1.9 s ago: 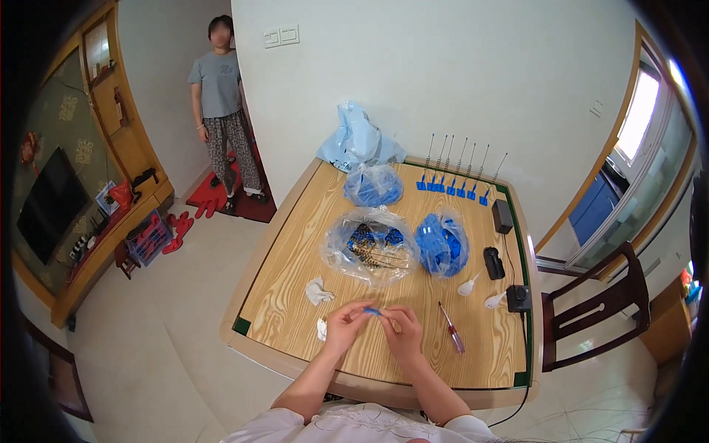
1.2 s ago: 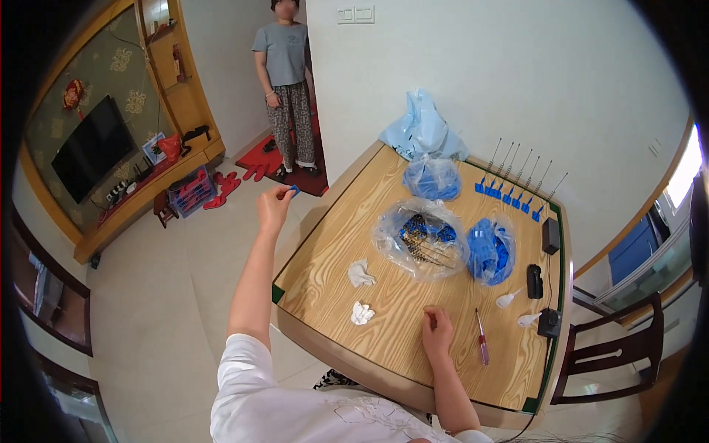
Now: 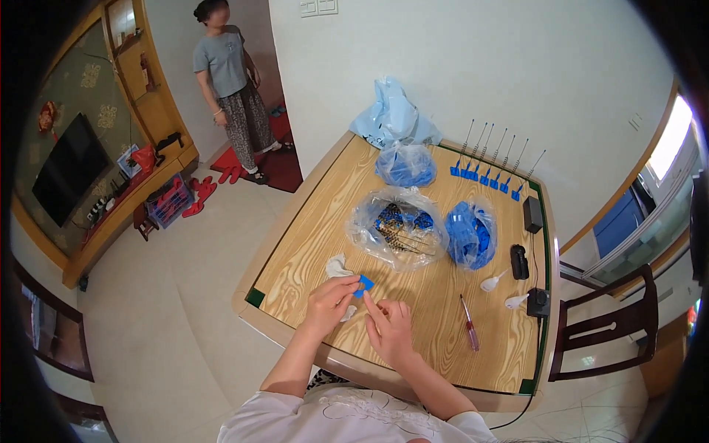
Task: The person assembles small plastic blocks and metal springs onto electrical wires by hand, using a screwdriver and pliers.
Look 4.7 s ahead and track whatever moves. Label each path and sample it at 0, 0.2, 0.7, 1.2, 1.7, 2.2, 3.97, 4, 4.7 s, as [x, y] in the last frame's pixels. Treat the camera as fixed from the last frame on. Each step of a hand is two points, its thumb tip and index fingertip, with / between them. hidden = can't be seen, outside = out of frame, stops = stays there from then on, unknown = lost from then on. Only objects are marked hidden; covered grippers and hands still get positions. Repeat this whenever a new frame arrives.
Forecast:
blue square plastic plate with hole: [363, 286] [361, 289] [241, 286] [256, 300] stops
crumpled white tissue: [348, 313] [348, 313] [348, 313] [348, 313] [348, 313] [355, 306] [408, 286] [409, 288] [404, 285]
left hand: [351, 292]/[356, 286] [349, 293]/[353, 285] [240, 281]/[241, 277] [249, 297]/[248, 294] [276, 302]/[276, 297] [354, 312]/[355, 298] [406, 294]/[408, 281] [407, 296]/[412, 282] [405, 296]/[406, 283]
right hand: [369, 318]/[365, 297] [372, 321]/[367, 303] [426, 307]/[424, 297] [425, 309]/[423, 301] [417, 312]/[416, 309] [365, 315]/[367, 298] [411, 304]/[413, 288] [411, 305]/[414, 291] [408, 303]/[412, 285]

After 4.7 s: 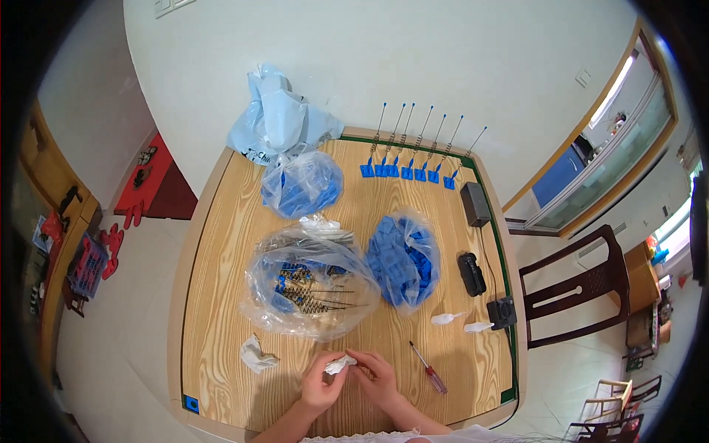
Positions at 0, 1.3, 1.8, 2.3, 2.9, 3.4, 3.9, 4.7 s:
crumpled white tissue: [339, 364] [344, 367] [347, 364] [347, 367] [344, 360] [347, 363] [342, 355] [319, 370]
left hand: [345, 368]/[341, 356] [350, 370]/[347, 357] [348, 368]/[345, 357] [350, 370]/[347, 359] [346, 364]/[343, 354] [352, 367]/[348, 359] [343, 360]/[332, 346] [321, 374]/[319, 366]
right hand: [351, 370]/[349, 352] [357, 368]/[355, 354] [359, 363]/[356, 352] [362, 362]/[358, 354] [358, 361]/[357, 350] [363, 360]/[360, 352] [365, 356]/[366, 342] [351, 350]/[350, 344]

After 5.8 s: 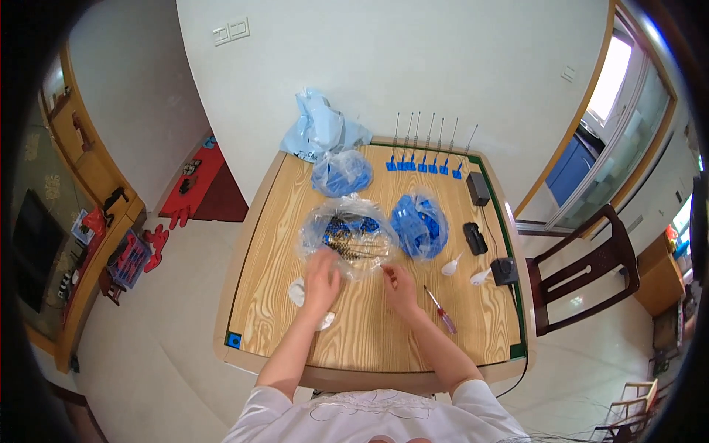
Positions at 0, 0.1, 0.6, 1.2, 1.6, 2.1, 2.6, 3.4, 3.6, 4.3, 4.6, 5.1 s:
left hand: [340, 270]/[336, 253] [324, 241]/[315, 229] [310, 213]/[304, 215] [340, 268]/[334, 261] [323, 276]/[323, 269] [319, 262]/[315, 260] [361, 257]/[361, 253] [412, 237]/[415, 235] [420, 235]/[423, 231] [425, 235]/[426, 227] [426, 235]/[427, 224] [387, 279]/[390, 269]
right hand: [386, 273]/[387, 264] [384, 251]/[387, 236] [389, 194]/[390, 192] [366, 256]/[364, 255] [325, 253]/[321, 249] [345, 239]/[342, 231] [404, 277]/[402, 278] [394, 289]/[393, 282] [393, 289]/[393, 281] [392, 289]/[393, 280] [392, 289]/[394, 281] [403, 283]/[405, 272]

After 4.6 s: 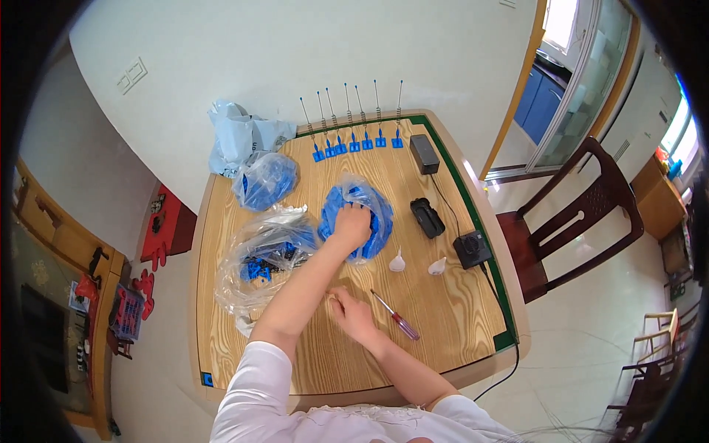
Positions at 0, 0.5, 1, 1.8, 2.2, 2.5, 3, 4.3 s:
blue plastic block: hidden [327, 291] [316, 326] [310, 326] [307, 324] stops
blue square plastic plate with hole: hidden hidden hidden hidden hidden [334, 268] [342, 321] [339, 339]
left hand: [364, 229]/[362, 215] [323, 294]/[325, 281] [318, 326]/[320, 313] [318, 325]/[312, 312] [320, 326]/[311, 312] [322, 326]/[305, 309] [320, 326]/[304, 311] [333, 338]/[336, 340]
right hand: [334, 301]/[334, 292] [344, 293]/[343, 280] [333, 310]/[329, 300] [367, 203]/[368, 197] [376, 201]/[379, 198] [339, 270]/[340, 262] [343, 319]/[341, 310] [345, 334]/[340, 325]

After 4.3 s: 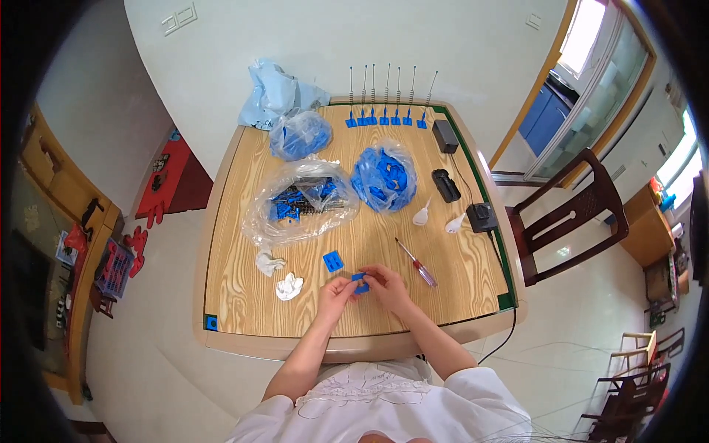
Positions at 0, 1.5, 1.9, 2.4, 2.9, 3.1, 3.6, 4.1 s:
blue square plastic plate with hole: [360, 284] [352, 282] [338, 281] [312, 273] stops
small white glue bottle: [421, 216] [421, 217] [413, 224] [349, 258] [348, 255] stops
left hand: [354, 282]/[356, 285] [341, 281]/[356, 276] [328, 282]/[343, 274] [298, 277]/[316, 266] stops
right hand: [366, 279]/[361, 271] [420, 227]/[428, 214] [408, 232]/[413, 222] [365, 262]/[360, 249] [365, 258]/[358, 245] stops

